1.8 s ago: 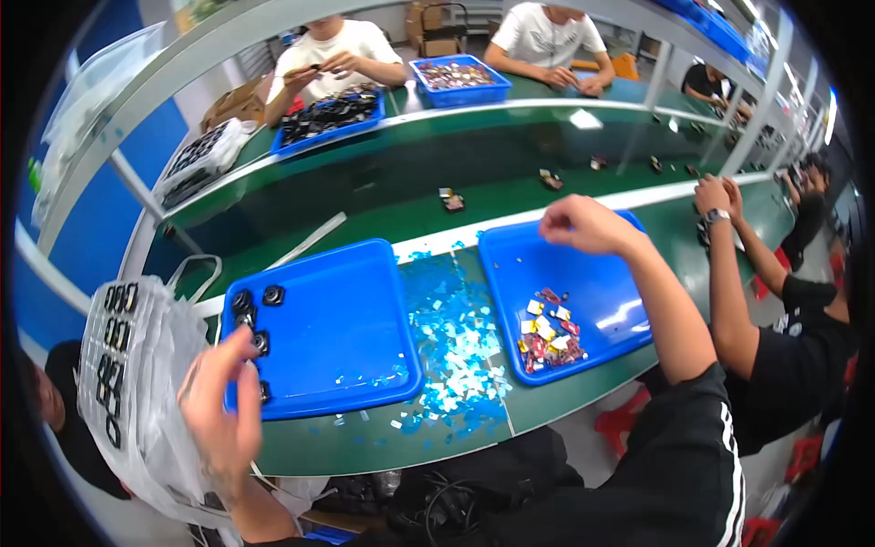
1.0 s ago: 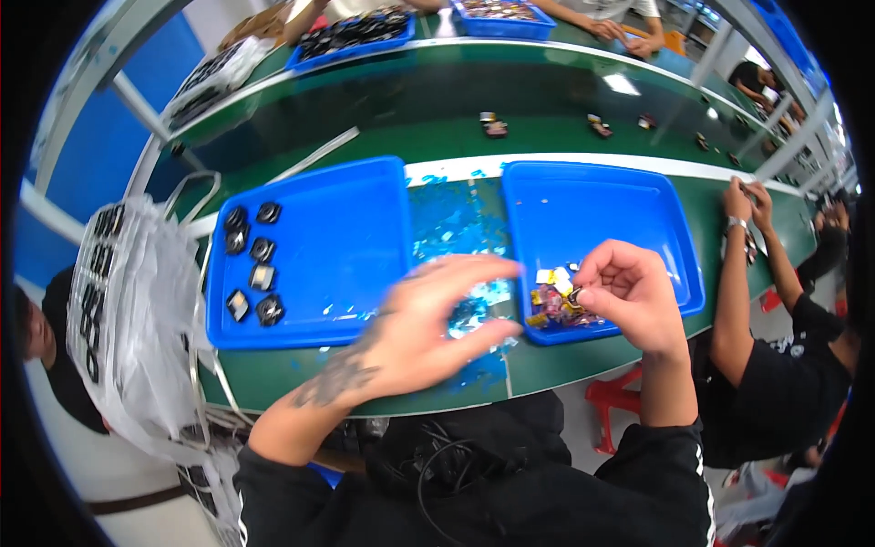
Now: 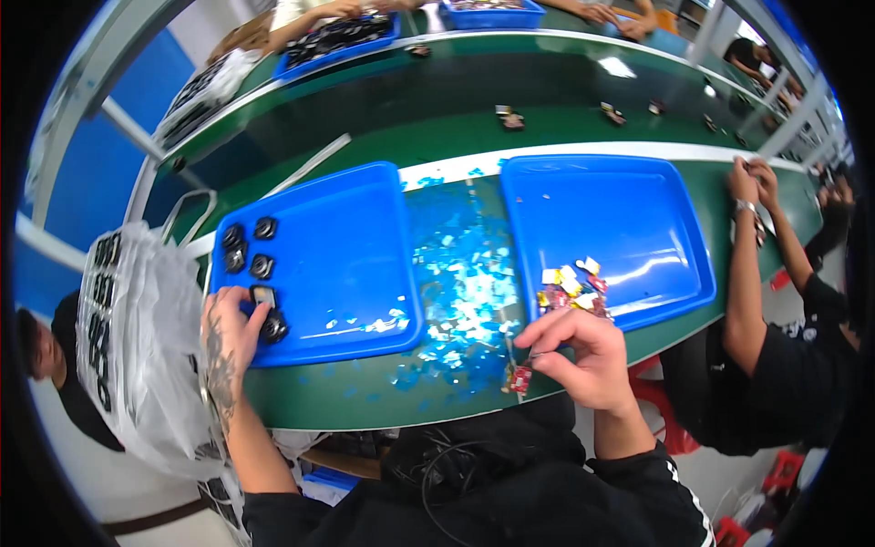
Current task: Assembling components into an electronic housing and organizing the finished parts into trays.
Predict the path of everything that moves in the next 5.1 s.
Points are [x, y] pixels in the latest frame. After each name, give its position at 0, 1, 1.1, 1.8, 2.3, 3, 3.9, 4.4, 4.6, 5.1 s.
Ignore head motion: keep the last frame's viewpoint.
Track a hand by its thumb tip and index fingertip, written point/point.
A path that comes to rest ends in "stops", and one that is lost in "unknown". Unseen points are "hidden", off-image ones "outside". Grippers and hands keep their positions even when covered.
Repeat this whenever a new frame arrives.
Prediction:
black square housing: [262, 297] [489, 286] [485, 283] [480, 308] [453, 276] [474, 310] [470, 305] [396, 310] [359, 286] [484, 127]
black square housing: [273, 327] [273, 327] [273, 327] [273, 327] [273, 327] [273, 327] [273, 327] [273, 327] [273, 327] [287, 313]
red circuit board with battery: [520, 377] [456, 335] [457, 332] [460, 344] [461, 312] [474, 330] [460, 329] [372, 332] [368, 307] [498, 132]
left hand: [261, 309]/[245, 301] [481, 306]/[490, 270] [481, 307]/[490, 270] [471, 324]/[484, 285] [447, 295]/[450, 254] [487, 335]/[495, 322] [486, 325]/[492, 277] [473, 319]/[467, 264] [449, 299]/[438, 245] [297, 330]/[278, 304]
right hand: [537, 358]/[546, 352] [503, 299]/[511, 296] [492, 303]/[500, 296] [487, 308]/[528, 298] [512, 320]/[527, 280] [523, 325]/[524, 315] [505, 319]/[525, 290] [490, 315]/[501, 269] [498, 251]/[498, 205] [500, 122]/[506, 113]

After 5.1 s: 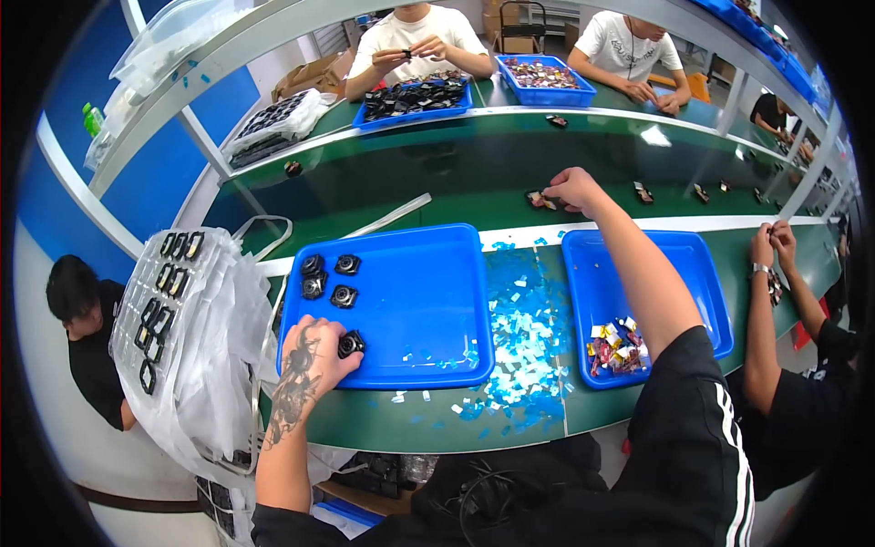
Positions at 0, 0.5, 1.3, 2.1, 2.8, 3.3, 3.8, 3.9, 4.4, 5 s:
black square housing: [350, 345] [498, 298] [534, 332] [520, 330] [515, 325] [500, 312] [521, 313] [522, 313] [538, 318] [545, 329]
red circuit board with battery: hidden [629, 325] [566, 357] [553, 344] [549, 342] [549, 341] [527, 363] [528, 348] [536, 353] [539, 359]
left hand: [355, 362]/[340, 336] [486, 291]/[505, 281] [558, 357]/[561, 356] [541, 361]/[541, 352] [539, 356]/[539, 347] [497, 326]/[495, 282] [510, 333]/[512, 299] [508, 325]/[515, 298] [526, 342]/[533, 306] [528, 348]/[535, 314]
right hand: [546, 194]/[551, 186] [636, 325]/[633, 310] [561, 374]/[573, 361] [561, 329]/[557, 330] [552, 333]/[546, 316] [553, 346]/[553, 335] [529, 349]/[523, 338] [542, 346]/[541, 332] [543, 339]/[545, 333] [549, 338]/[563, 335]

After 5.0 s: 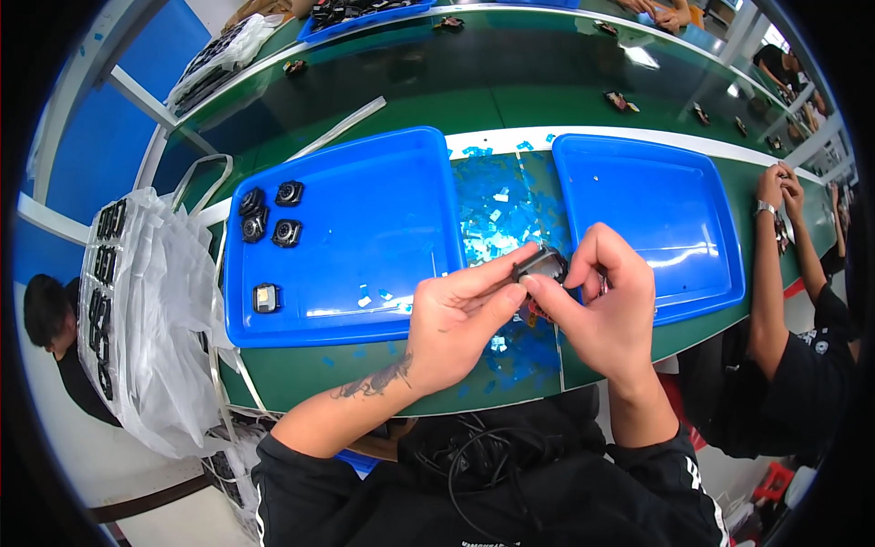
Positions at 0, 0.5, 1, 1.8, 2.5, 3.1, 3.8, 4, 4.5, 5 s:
black square housing: [541, 268] [525, 267] [526, 283] [515, 285] [525, 286] [547, 288] [469, 292] [502, 171] [524, 99] [558, 98]
black square housing: [267, 298] [267, 298] [267, 298] [267, 298] [267, 298] [267, 298] [267, 298] [267, 298] [294, 296] [463, 230]
red circuit board with battery: [533, 306] [525, 314] [537, 313] [512, 300] [526, 310] [541, 306] [455, 304] [497, 193] [516, 105] [551, 102]
left hand: [519, 293]/[527, 245] [517, 278]/[537, 246] [511, 305]/[532, 287] [535, 313]/[540, 257] [524, 300]/[544, 256] [534, 312]/[527, 238] [516, 298]/[497, 237] [456, 284]/[446, 230] [304, 296]/[293, 287] [454, 209]/[461, 198]
right hand: [546, 278]/[565, 276] [556, 291]/[564, 273] [559, 293]/[554, 280] [552, 296]/[577, 263] [561, 300]/[582, 261] [564, 294]/[588, 255] [529, 289]/[539, 243] [549, 167]/[548, 129] [528, 102]/[539, 79] [634, 262]/[635, 247]

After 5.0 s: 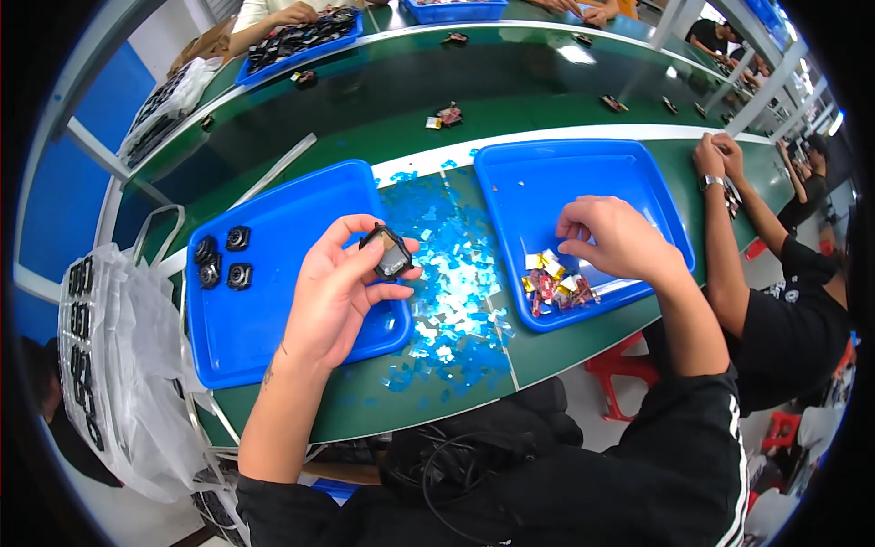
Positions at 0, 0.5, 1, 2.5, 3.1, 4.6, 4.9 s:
black square housing: [387, 254] [399, 268] [407, 278] [435, 313] [427, 271] [443, 275] [444, 277]
red circuit board with battery: hidden [559, 257] [546, 244] [481, 331] [464, 292] [470, 327] [463, 326]
left hand: [378, 237]/[384, 225] [407, 275]/[410, 233] [415, 280]/[430, 256] [465, 328]/[476, 312] [432, 294]/[432, 242] [440, 309]/[442, 255] [438, 304]/[442, 254]
right hand: [568, 256]/[567, 242] [583, 251]/[578, 240] [570, 242]/[568, 232] [477, 306]/[466, 290] [474, 291]/[464, 273] [456, 291]/[467, 288] [455, 291]/[469, 293]

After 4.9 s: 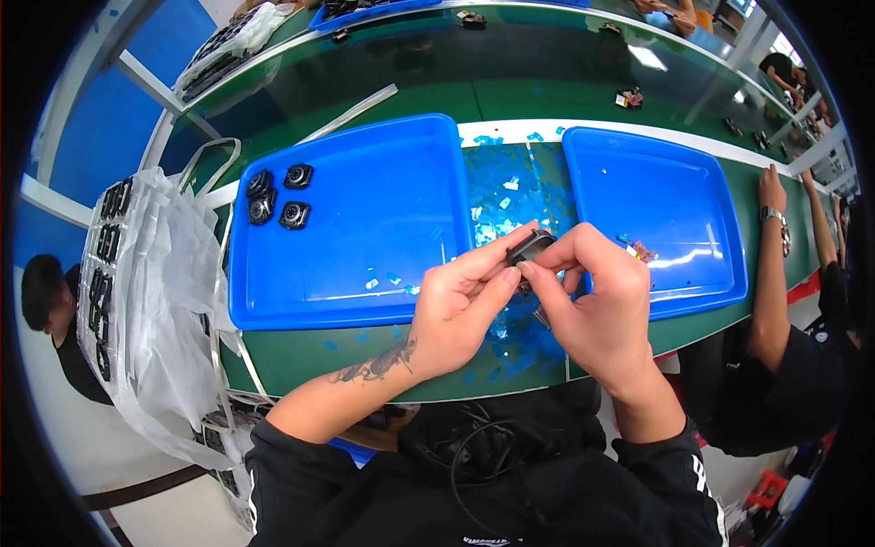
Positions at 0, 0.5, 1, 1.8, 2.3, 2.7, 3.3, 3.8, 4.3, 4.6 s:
black square housing: [530, 248] [494, 224] [489, 220] [512, 253] [505, 253] [494, 254] [480, 258] [396, 246] [493, 90] [524, 86]
black square housing: [294, 215] [294, 215] [294, 215] [294, 215] [294, 215] [294, 215] [294, 215] [294, 215] [300, 215] [333, 183]
red circuit board with battery: [536, 304] [494, 271] [488, 271] [533, 282] [509, 271] [499, 268] [486, 277] [398, 268] [481, 92] [520, 87]
left hand: [514, 275]/[525, 225] [480, 236]/[487, 189] [479, 234]/[484, 187] [517, 283]/[529, 274] [519, 283]/[536, 252] [522, 282]/[532, 230] [520, 278]/[523, 228] [501, 250]/[487, 194] [308, 248]/[303, 209] [319, 181]/[338, 169]
right hand: [535, 265]/[552, 269] [554, 274]/[555, 269] [518, 288]/[523, 270] [559, 274]/[554, 270] [543, 273]/[555, 241] [544, 264]/[569, 235] [541, 269]/[566, 232] [522, 242]/[521, 193] [496, 106]/[513, 82] [544, 88]/[548, 82]

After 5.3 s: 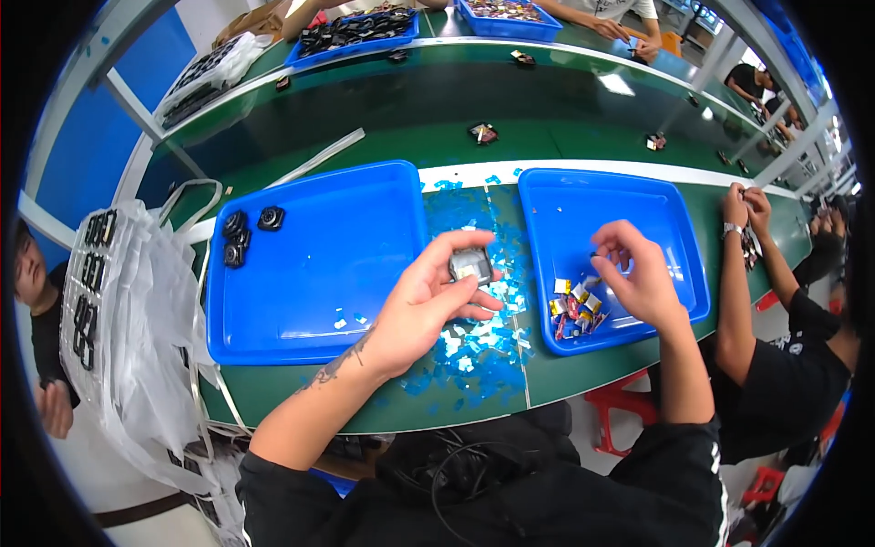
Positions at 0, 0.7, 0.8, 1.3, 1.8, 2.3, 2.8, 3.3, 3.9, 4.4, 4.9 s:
black square housing: [470, 265] [475, 275] [472, 275] [465, 277] [445, 289] [486, 290] [493, 281] [499, 284] [497, 281] [497, 285] [497, 301]
red circuit board with battery: [595, 268] [509, 299] [506, 299] [503, 302] [509, 326] [496, 334] [488, 318] [503, 321] [505, 323] [502, 325] [508, 320]
left hand: [476, 278]/[486, 241] [501, 319]/[501, 304] [498, 319]/[499, 305] [493, 322]/[488, 315] [437, 299]/[440, 258] [482, 323]/[489, 272] [478, 303]/[487, 266] [486, 307]/[496, 272] [480, 303]/[489, 264] [481, 317]/[502, 291] [495, 329]/[504, 311]
right hand: [602, 262]/[598, 251] [509, 301]/[514, 288] [505, 300]/[513, 290] [514, 308]/[498, 283] [497, 343]/[499, 331] [500, 314]/[505, 299] [506, 300]/[507, 288] [503, 305]/[506, 295] [517, 286]/[539, 278] [513, 329]/[513, 315] [517, 320]/[527, 301]

